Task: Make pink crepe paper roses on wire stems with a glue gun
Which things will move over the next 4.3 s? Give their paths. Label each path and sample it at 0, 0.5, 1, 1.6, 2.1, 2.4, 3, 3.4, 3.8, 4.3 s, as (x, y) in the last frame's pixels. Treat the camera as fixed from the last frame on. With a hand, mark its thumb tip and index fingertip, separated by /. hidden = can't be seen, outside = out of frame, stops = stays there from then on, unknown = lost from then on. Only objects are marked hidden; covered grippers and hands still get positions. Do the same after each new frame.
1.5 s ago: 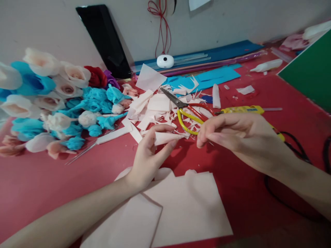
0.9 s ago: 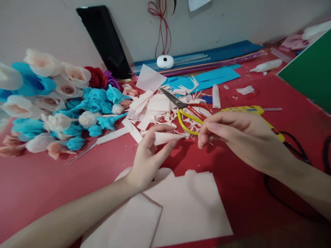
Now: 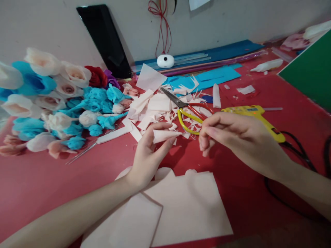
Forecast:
pink crepe paper rosebud on wire stem: (165, 136) (165, 137) (171, 143) (173, 145) (172, 147) (175, 147) (176, 150) (176, 152) stops
left hand: (174, 137)/(172, 129) (174, 137)/(174, 130) (177, 146)/(178, 137) (185, 150)/(180, 138) (186, 151)/(180, 139) (186, 152)/(180, 138) (185, 152)/(182, 139) (183, 152)/(184, 147) (185, 157)/(186, 152) (188, 158)/(186, 153)
right hand: (206, 128)/(208, 142) (201, 144)/(202, 145) (203, 150)/(193, 146) (193, 158)/(189, 152) (192, 159)/(184, 151) (195, 155)/(186, 149) (196, 150)/(193, 149) (192, 153)/(192, 155) (193, 156)/(195, 159) (195, 158)/(199, 166)

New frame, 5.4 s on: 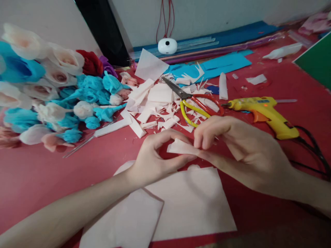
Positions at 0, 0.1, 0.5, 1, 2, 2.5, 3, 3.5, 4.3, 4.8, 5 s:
pink crepe paper rosebud on wire stem: (182, 147) (183, 147) (185, 148) (185, 148) (184, 134) (207, 101) (205, 106) (202, 104) (202, 101) (204, 98) (203, 103)
left hand: (194, 155)/(188, 146) (194, 154)/(190, 146) (195, 160)/(194, 149) (195, 159)/(193, 147) (189, 143)/(192, 156) (182, 129)/(196, 128) (189, 138)/(193, 139) (187, 141)/(193, 140) (174, 129)/(180, 130) (174, 126)/(172, 126) (184, 132)/(190, 126)
right hand: (202, 151)/(205, 147) (203, 141)/(203, 137) (193, 149)/(210, 162) (198, 142)/(216, 166) (196, 132)/(193, 163) (204, 127)/(185, 139) (204, 132)/(193, 156) (203, 128)/(184, 145) (209, 122)/(186, 131) (212, 118)/(183, 127) (205, 128)/(181, 138)

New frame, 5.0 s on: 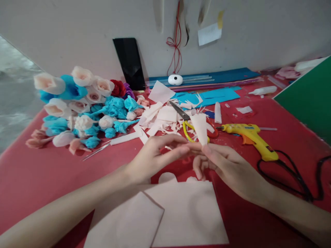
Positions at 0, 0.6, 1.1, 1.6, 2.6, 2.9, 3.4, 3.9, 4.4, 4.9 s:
pink crepe paper rosebud on wire stem: (200, 128) (185, 148) (130, 92) (187, 148) (205, 186) (201, 177) (193, 159) (193, 151) (193, 153) (194, 143)
left hand: (186, 147)/(190, 143) (196, 161)/(197, 164) (144, 103)/(147, 117) (194, 159)/(194, 157) (202, 172)/(204, 161) (199, 170)/(201, 163) (201, 169)/(198, 163) (197, 164)/(193, 146) (180, 147)/(168, 160) (168, 174)/(170, 178)
right hand: (201, 145)/(184, 151) (194, 166)/(201, 187) (196, 153)/(204, 163) (194, 161)/(190, 164) (197, 161)/(182, 161) (193, 164)/(184, 163) (195, 170)/(196, 176) (193, 167)/(192, 165) (196, 159)/(195, 153) (194, 158)/(197, 150)

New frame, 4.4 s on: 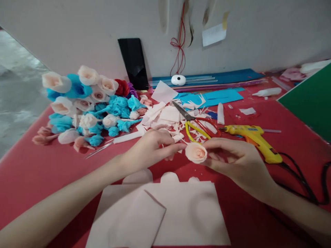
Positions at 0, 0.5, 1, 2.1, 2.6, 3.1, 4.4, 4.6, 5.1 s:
pink crepe paper rosebud on wire stem: (196, 153) (197, 143) (195, 145) (186, 217) (185, 219) (184, 221) (193, 167) (214, 165) (207, 162)
pink crepe paper petal: (170, 178) (170, 178) (172, 177) (176, 178) (178, 179) (176, 179) (183, 156) (194, 149) (202, 150)
left hand: (183, 147)/(171, 160) (170, 173)/(172, 178) (168, 172)/(179, 179) (175, 173)/(178, 179) (179, 177)/(179, 184) (175, 177)/(176, 181) (189, 155)/(195, 143) (199, 161)/(202, 139) (194, 156)/(213, 156)
right hand: (199, 159)/(198, 153) (197, 158)/(200, 150) (198, 158)/(200, 152) (203, 206)/(196, 210) (196, 204)/(189, 204) (193, 204)/(192, 209) (198, 168)/(198, 164) (204, 165)/(209, 161) (201, 164)/(208, 161)

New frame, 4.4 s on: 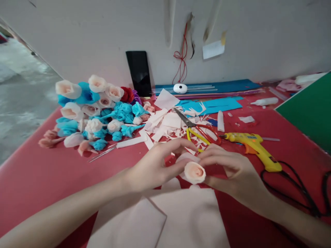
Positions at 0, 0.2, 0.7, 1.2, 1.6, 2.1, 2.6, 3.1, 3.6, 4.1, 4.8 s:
pink crepe paper rosebud on wire stem: (195, 173) (215, 172) (208, 169) (203, 167) (202, 171) (197, 162) (195, 157) (193, 165) (197, 177) (200, 197) (204, 197)
pink crepe paper petal: (186, 162) (196, 156) (202, 157) (198, 157) (198, 161) (194, 156) (193, 153) (192, 161) (198, 172) (201, 199) (203, 200)
left hand: (191, 161)/(197, 150) (201, 167)/(203, 146) (196, 163)/(214, 163) (200, 174)/(207, 173) (208, 180)/(207, 173) (204, 171)/(202, 164) (202, 166)/(198, 162) (206, 174)/(196, 160) (188, 189)/(208, 153) (200, 198)/(215, 187) (197, 198)/(211, 195)
right hand: (199, 175)/(199, 170) (206, 171)/(210, 167) (203, 170)/(209, 168) (198, 172)/(204, 165) (198, 175)/(208, 165) (205, 173)/(201, 163) (203, 173)/(203, 172) (208, 177)/(206, 180) (210, 186)/(210, 183) (219, 205)/(215, 198) (218, 204)/(218, 201)

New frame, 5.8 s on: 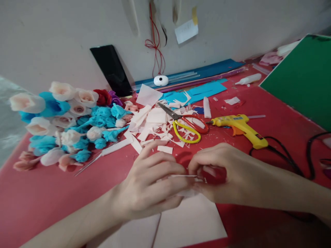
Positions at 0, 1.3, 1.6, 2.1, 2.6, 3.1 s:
pink crepe paper rosebud on wire stem: (186, 187) (187, 186) (186, 186) (188, 186) (184, 183) (173, 163)
pink crepe paper petal: (186, 191) (187, 188) (186, 187) (189, 188) (185, 183) (174, 163)
left hand: (180, 186)/(190, 183) (185, 182)/(188, 183) (185, 181)/(189, 183) (183, 185)/(190, 185) (183, 180)/(184, 182) (176, 160)/(178, 160)
right hand: (193, 188)/(194, 184) (199, 188)/(199, 185) (200, 189)/(199, 186) (199, 191)/(196, 183) (227, 148)/(227, 144) unknown

